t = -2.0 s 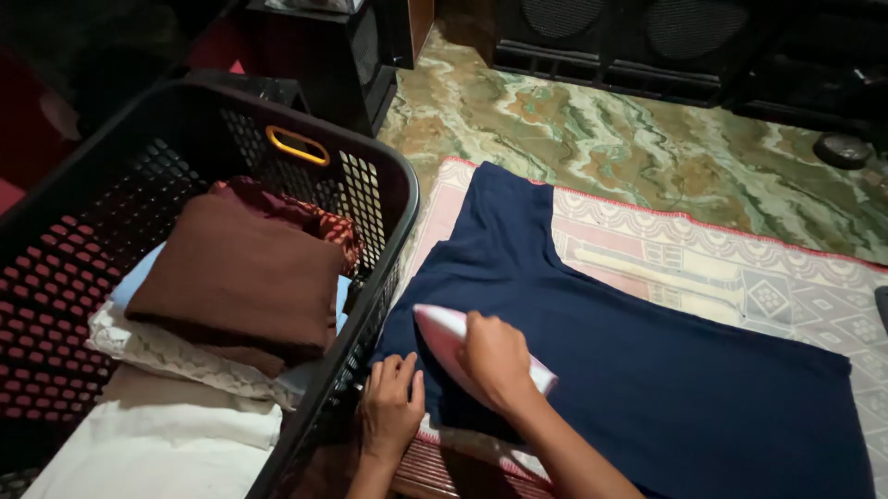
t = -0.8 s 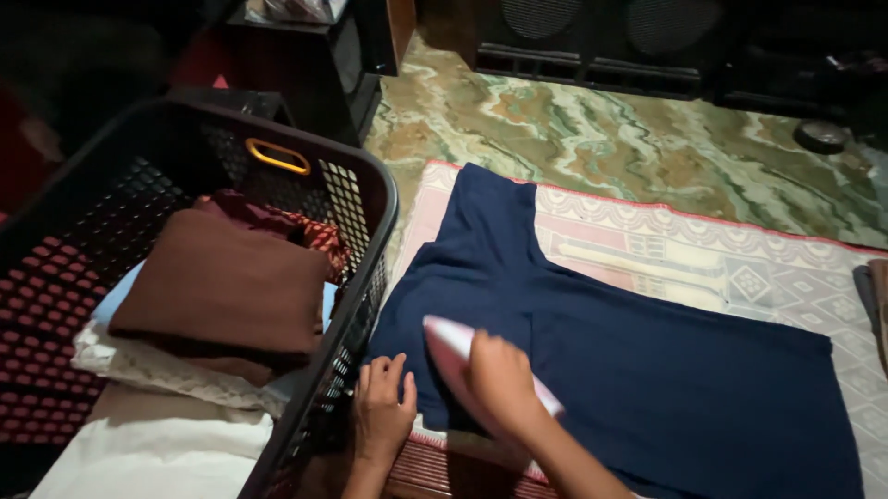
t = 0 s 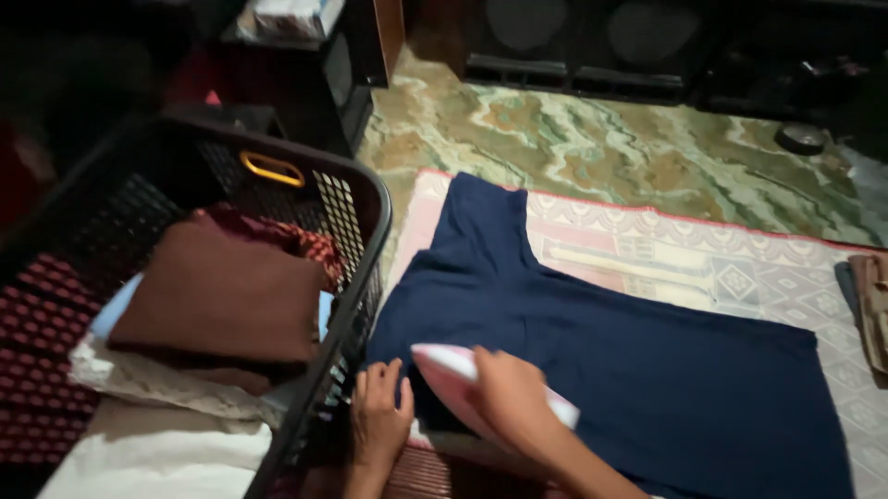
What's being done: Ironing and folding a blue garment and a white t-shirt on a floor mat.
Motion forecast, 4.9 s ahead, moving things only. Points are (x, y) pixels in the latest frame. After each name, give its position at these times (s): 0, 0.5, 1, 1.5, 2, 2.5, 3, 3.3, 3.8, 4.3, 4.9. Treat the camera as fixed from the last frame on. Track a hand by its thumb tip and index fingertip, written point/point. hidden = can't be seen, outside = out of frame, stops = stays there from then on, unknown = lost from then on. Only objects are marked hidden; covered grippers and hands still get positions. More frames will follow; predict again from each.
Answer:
pink and white iron: (488, 392) (597, 358) (581, 406) (501, 380) (508, 367) (467, 363) (582, 420) (651, 391) (674, 392) (848, 428) outside
left hand: (404, 381)/(400, 361) (514, 340)/(507, 309) (461, 334)/(459, 301) (427, 324)/(428, 298) (429, 323)/(421, 292) (418, 329)/(402, 293) (439, 330)/(433, 296) (440, 330)/(433, 296) (438, 331)/(432, 295) (441, 333)/(433, 295) (417, 347)/(399, 317)
right hand: (471, 393)/(480, 368) (582, 345)/(584, 333) (569, 401)/(565, 384) (481, 366)/(487, 351) (498, 346)/(505, 337) (448, 338)/(450, 341) (538, 403)/(555, 393) (635, 367)/(637, 368) (635, 366)/(647, 360) (783, 396)/(824, 405) outside

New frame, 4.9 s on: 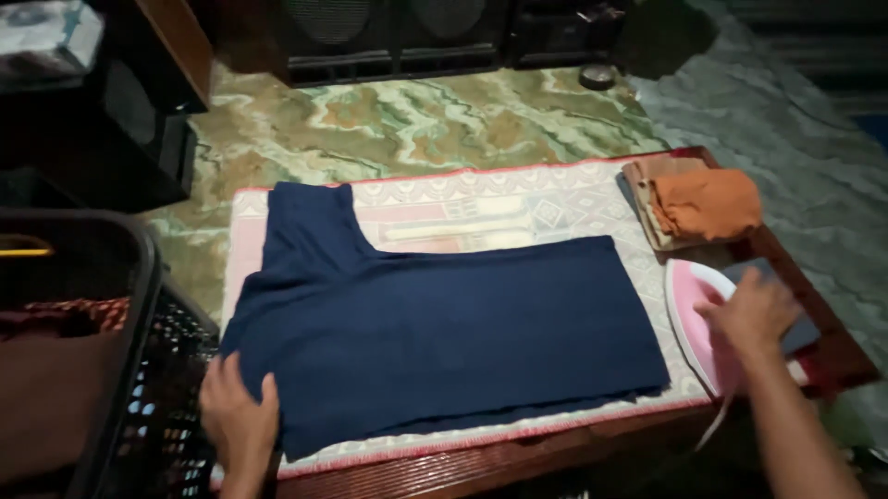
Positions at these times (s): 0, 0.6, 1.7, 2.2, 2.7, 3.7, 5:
pink and white iron: (710, 326) (685, 311) (685, 311) (685, 311) (579, 279) (316, 257) (351, 218)
navy blue shirt: (441, 335) (445, 337) (459, 353) (443, 336) (443, 336) (443, 336) (405, 332)
left hand: (266, 377)/(233, 354) (266, 406)/(225, 414) (220, 432)/(223, 424) (381, 271)/(363, 247) (314, 269)/(294, 253) (289, 273)/(276, 251) (289, 222)/(280, 226)
right hand: (692, 306)/(749, 282) (629, 365)/(665, 358) (675, 385)/(710, 357) unknown

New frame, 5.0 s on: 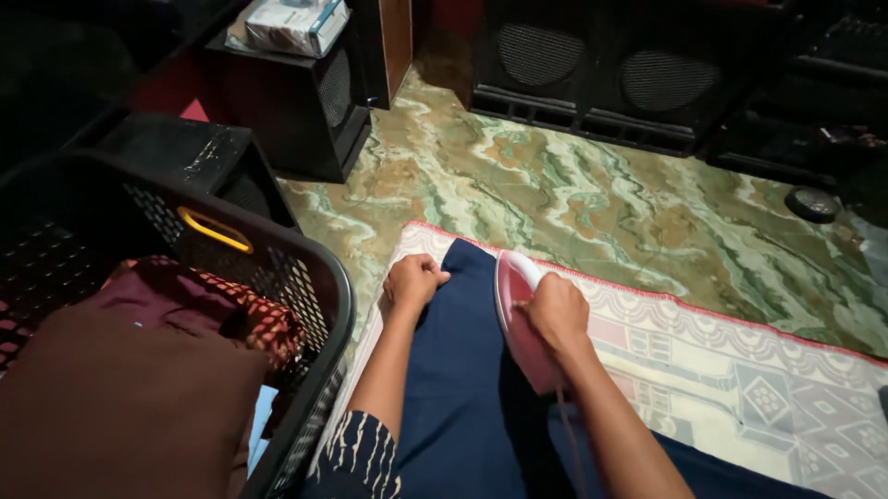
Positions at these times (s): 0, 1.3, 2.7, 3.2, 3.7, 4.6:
pink and white iron: (531, 322) (488, 313) (431, 345) (524, 383) (525, 362) (625, 495)
navy blue shirt: (513, 444) (514, 458) outside stops
left hand: (446, 275)/(437, 276) (420, 322)/(412, 325) (391, 398)/(375, 356) (462, 348)/(459, 314) (461, 337)/(457, 301) (457, 338)/(454, 300)
right hand: (521, 305)/(546, 294) (480, 303)/(499, 287) (411, 329)/(426, 314) (506, 369)/(529, 354) (508, 347)/(532, 333) (586, 479)/(627, 468)

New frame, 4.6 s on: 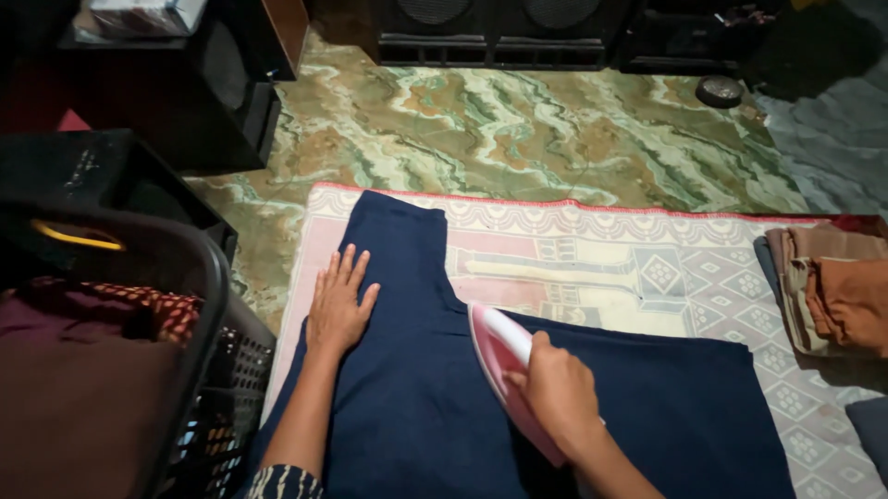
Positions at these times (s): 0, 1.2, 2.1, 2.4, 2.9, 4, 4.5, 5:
pink and white iron: (526, 380) (745, 442) (685, 474) (599, 459) (696, 460) (835, 443) stops
navy blue shirt: (479, 409) (479, 409) (479, 409) (479, 409) (479, 409) (503, 391) (502, 398) (528, 425)
left hand: (376, 286)/(366, 252) (375, 289)/(366, 255) (376, 289)/(367, 256) (374, 288)/(365, 254) (373, 289)/(364, 254) (378, 235)/(355, 213) (371, 242)/(362, 213) (322, 412)/(358, 383)
right hand: (507, 378)/(539, 359) (713, 418)/(765, 428) (660, 459)/(697, 444) (565, 451)/(598, 427) (663, 442)/(703, 439) unknown

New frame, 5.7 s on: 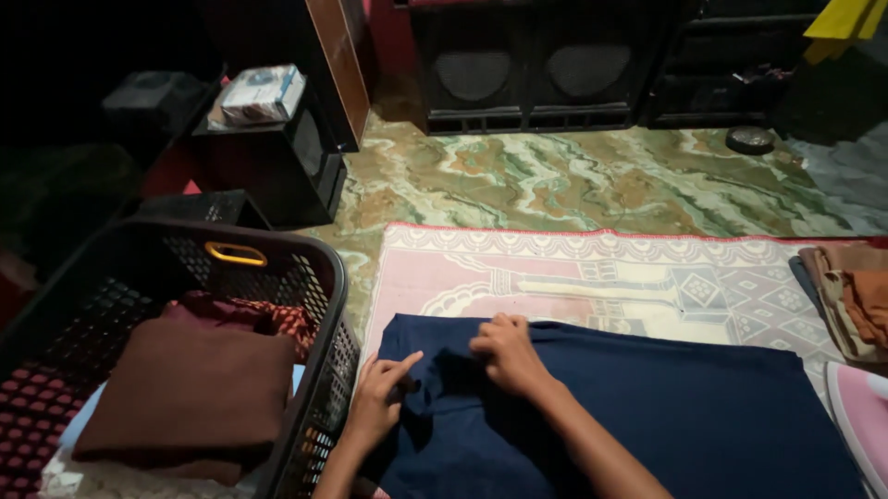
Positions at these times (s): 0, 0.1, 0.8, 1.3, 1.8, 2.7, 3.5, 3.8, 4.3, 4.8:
pink and white iron: (860, 420) (860, 420) (860, 420) (860, 420) (860, 420) (562, 412) (439, 397) (435, 367) (495, 368) (517, 349)
navy blue shirt: (604, 409) (605, 407) (582, 414) (596, 409) (589, 420) (558, 428) stops
left hand: (393, 399)/(421, 354) (385, 405)/(423, 370) (404, 387)/(393, 363) (401, 379)/(388, 355) (397, 394)/(387, 363) (452, 363)/(435, 328) (399, 358)/(396, 327) (398, 358)/(393, 329) (413, 361)/(407, 331) (415, 361)/(410, 330)
right hand: (492, 359)/(480, 360) (517, 383)/(497, 379) (569, 355)/(573, 335) unknown

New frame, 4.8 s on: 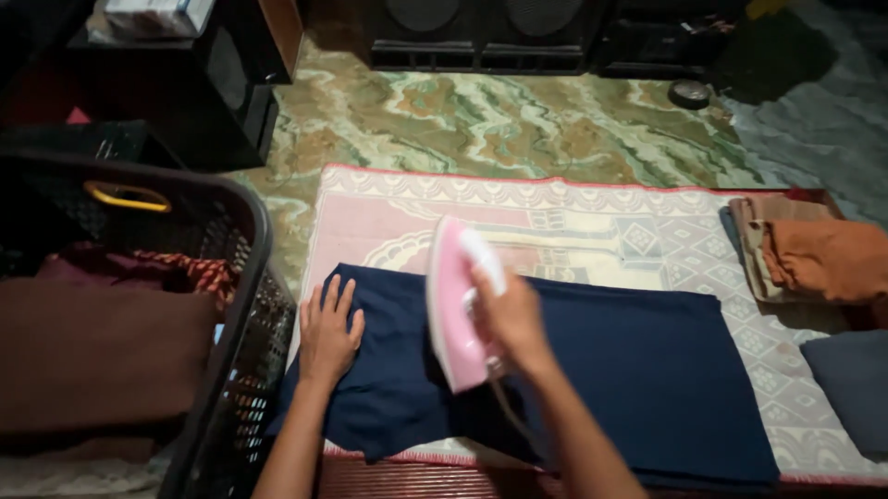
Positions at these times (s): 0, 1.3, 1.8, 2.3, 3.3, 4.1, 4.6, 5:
pink and white iron: (466, 302) (552, 419) (577, 431) (482, 428) (771, 393) (821, 394) stops
navy blue shirt: (520, 385) (516, 352) (527, 366) (536, 360) (558, 370) (646, 376) (671, 380) (652, 374)
left hand: (359, 316)/(353, 284) (358, 442)/(335, 416) (331, 426)/(328, 436) (322, 417)/(295, 417) (362, 338)/(318, 327) (472, 331)/(454, 301) (552, 335)/(531, 298) (526, 319)/(491, 300)
right hand: (474, 275)/(489, 288) (549, 432)/(557, 412) (575, 437)/(571, 421) (479, 448)/(482, 429) (760, 374)/(786, 378) (508, 299)/(457, 289) (672, 387)/(657, 360) (718, 387)/(710, 361)

